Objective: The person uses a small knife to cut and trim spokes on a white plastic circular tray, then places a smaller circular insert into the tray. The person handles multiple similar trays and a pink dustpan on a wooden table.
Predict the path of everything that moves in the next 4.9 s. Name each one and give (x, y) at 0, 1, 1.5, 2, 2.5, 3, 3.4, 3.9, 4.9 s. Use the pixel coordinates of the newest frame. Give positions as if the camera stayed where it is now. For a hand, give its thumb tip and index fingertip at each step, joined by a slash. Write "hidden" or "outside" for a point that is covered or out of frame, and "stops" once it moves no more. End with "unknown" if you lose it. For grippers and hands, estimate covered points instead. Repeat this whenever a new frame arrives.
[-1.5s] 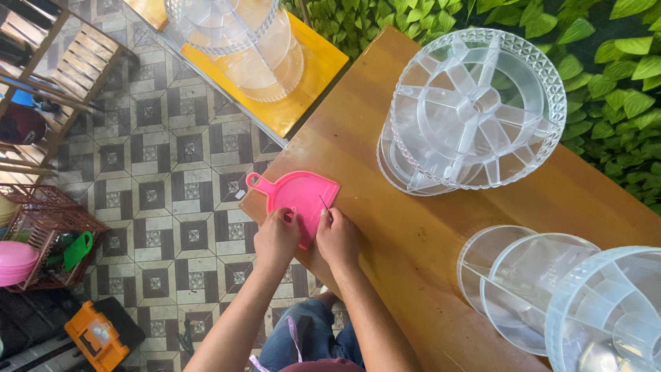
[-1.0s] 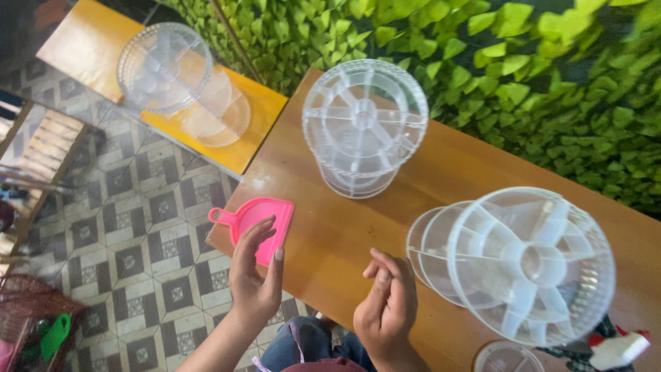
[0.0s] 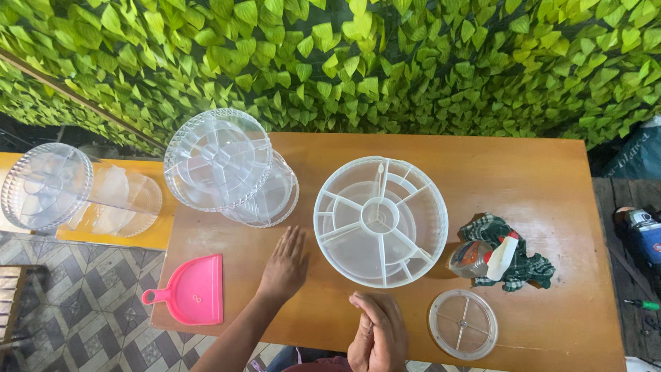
white plastic tiered round organizer tray: (380, 220) (380, 220) (367, 230) (343, 269) (341, 271) (342, 259) (349, 260) stops
clear tiered round organizer with faceted rim: (231, 170) (222, 170) (228, 167) (237, 161) (296, 145) (333, 142) (338, 149) (339, 147) (524, 141)
small knife-like tool with yellow and black handle: hidden (473, 270) (427, 293) hidden hidden hidden (473, 240) (408, 167) (573, 205)
left hand: (307, 254)/(301, 230) (243, 215)/(241, 213) (246, 213)/(236, 204) (258, 210)/(249, 198) (321, 207)/(303, 184) (322, 207)/(322, 198) (277, 189)/(290, 190) (308, 256)/(297, 219) (303, 255)/(296, 225)
right hand: (365, 307)/(359, 293) (456, 253)/(461, 239) (422, 252)/(396, 243) (407, 275)/(386, 282) (406, 282)/(391, 282) (402, 267)/(388, 264) (445, 234)/(446, 227) (373, 151)/(376, 155) (577, 150)/(566, 158)

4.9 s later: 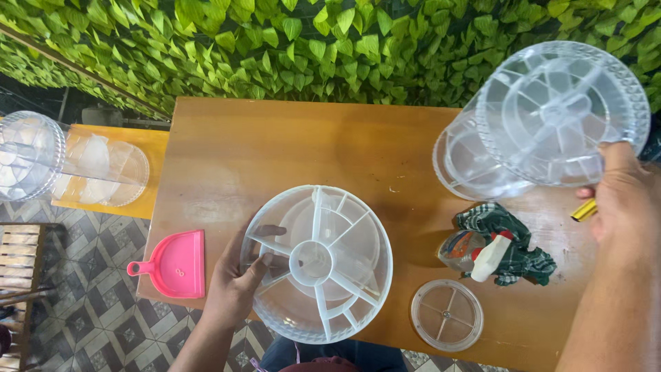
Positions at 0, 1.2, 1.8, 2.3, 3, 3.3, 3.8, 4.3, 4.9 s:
white plastic tiered round organizer tray: (317, 262) (311, 260) (310, 265) (307, 267) (305, 262) (320, 260) (316, 275) (321, 268) (318, 240)
clear tiered round organizer with faceted rim: (542, 126) (618, 152) stops
small knife-like tool with yellow and black handle: (592, 206) (660, 274) (309, 320) (315, 327) (379, 246) (386, 213) (391, 230) (384, 325) (395, 234)
left hand: (268, 254)/(265, 217) (262, 252)/(262, 212) (263, 254)/(265, 215) (253, 256)/(256, 221) (252, 289)/(261, 263) (291, 318)/(301, 283) (243, 276)/(269, 254) (255, 256)/(269, 246) (255, 274)/(271, 257)
right hand: (609, 140)/(593, 148) outside (314, 326)/(323, 305) (313, 328)/(319, 310) (374, 255)/(377, 228) (372, 209)/(363, 194) (374, 217)/(392, 196) (372, 305)/(375, 295) (380, 223)/(400, 200)

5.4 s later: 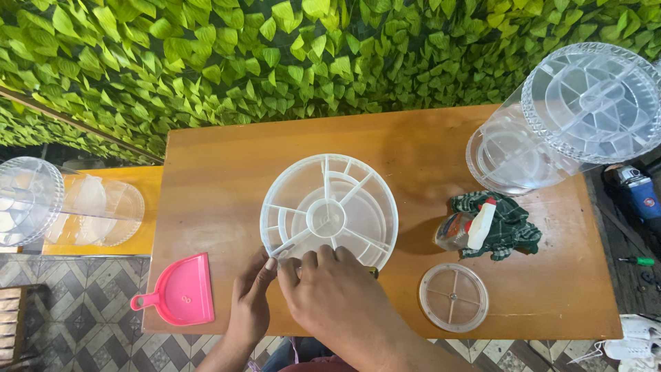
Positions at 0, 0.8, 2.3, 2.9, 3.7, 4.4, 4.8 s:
white plastic tiered round organizer tray: (328, 220) (334, 209) (335, 209) (330, 210) (338, 209) stops
small knife-like tool with yellow and black handle: (367, 272) (345, 236) (306, 215) (299, 226) (293, 213) (347, 227) hidden
left hand: (269, 262)/(283, 244) (270, 244)/(276, 224) (269, 253)/(280, 231) (284, 270)/(265, 229) (286, 271)/(284, 248) (288, 270)/(261, 226) (288, 270)/(262, 228)
right hand: (308, 292)/(301, 266) (302, 248)/(303, 239) (286, 248)/(287, 233) (291, 248)/(286, 234) (281, 253)/(281, 241) (311, 247)/(308, 235) (320, 246)/(319, 244)

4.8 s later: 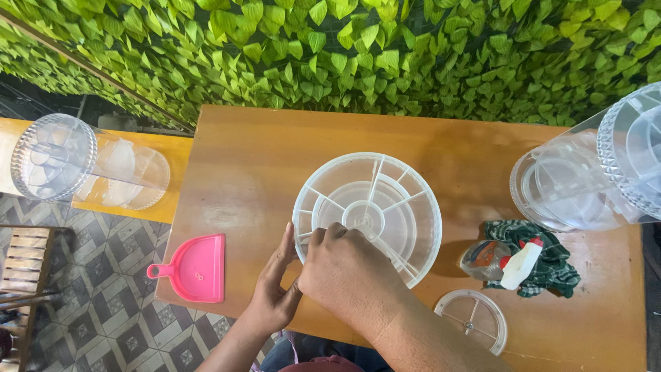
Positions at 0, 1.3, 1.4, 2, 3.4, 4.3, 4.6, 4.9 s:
white plastic tiered round organizer tray: (367, 222) (354, 229) (356, 230) (356, 226) (359, 227) stops
small knife-like tool with yellow and black handle: hidden (421, 199) (419, 202) (294, 285) hidden (369, 278) (334, 269) (302, 251)
left hand: (308, 277)/(287, 229) (298, 266)/(288, 227) (297, 264)/(288, 227) (286, 266)/(289, 231) (298, 257)/(299, 243) (303, 259)/(300, 245) (306, 270)/(298, 246) (309, 263)/(303, 253)
right hand: (347, 264)/(347, 260) (424, 225)/(436, 221) (428, 226)/(438, 222) (326, 296)/(326, 281) (327, 284)/(335, 262) (326, 281)/(330, 275) (317, 281)/(324, 273) (292, 269)/(294, 258)

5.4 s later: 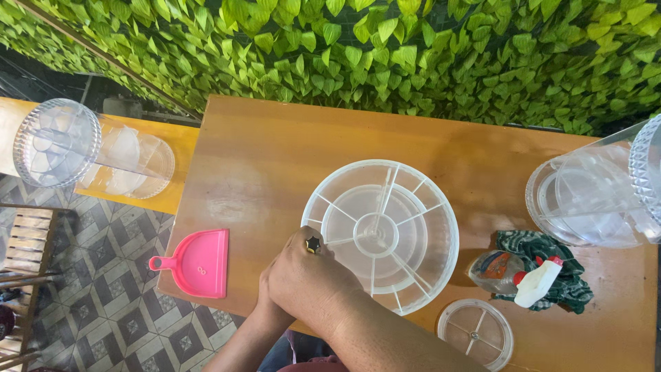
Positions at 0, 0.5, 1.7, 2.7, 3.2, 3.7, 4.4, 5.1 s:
white plastic tiered round organizer tray: (379, 238) (378, 235) (369, 251) (364, 245) (367, 245) (364, 241) (356, 238) (350, 233)
small knife-like tool with yellow and black handle: (312, 245) (382, 263) (333, 299) (327, 287) (328, 287) (336, 284) (315, 279) (311, 273)
left hand: (319, 282)/(310, 260) (311, 265)/(308, 249) (290, 302)/(298, 283) (293, 303)/(309, 270) (301, 295)/(310, 272) (299, 289)/(308, 266) (282, 275)/(282, 237) (279, 275)/(278, 235)
right hand: (318, 271)/(310, 272) (332, 274)/(337, 265) (341, 336)/(349, 302) (339, 343)/(344, 290) (339, 341)/(345, 288) (347, 335)/(354, 287) (331, 340)/(336, 317) (314, 308)/(300, 258)

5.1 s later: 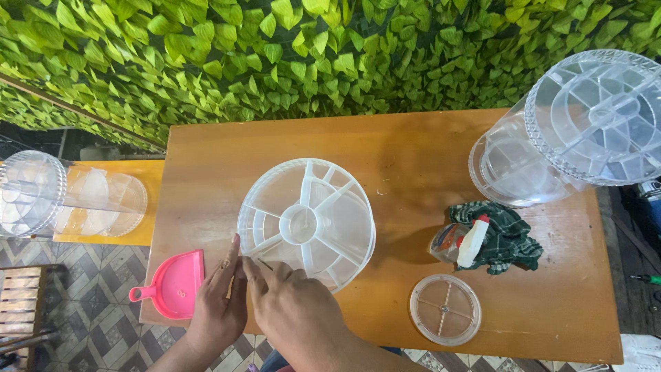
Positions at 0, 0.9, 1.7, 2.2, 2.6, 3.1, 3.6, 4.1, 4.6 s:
white plastic tiered round organizer tray: (307, 227) (316, 231) (324, 232) (324, 236) stops
small knife-like tool with yellow and black handle: (268, 268) (277, 269) (282, 272) (286, 273) (285, 273) (286, 275) (289, 283) stops
left hand: (243, 276)/(236, 238) (247, 284)/(242, 238) (259, 290)/(249, 248) (258, 269)/(261, 254) (256, 267)/(265, 250) stops
right hand: (276, 301)/(256, 255) (285, 299)/(272, 257) (304, 305)/(295, 259) (309, 313)/(300, 270) (309, 319)/(300, 280) (307, 315)/(296, 270) (302, 320)/(283, 269) (307, 317)/(280, 267) (307, 314)/(281, 269)

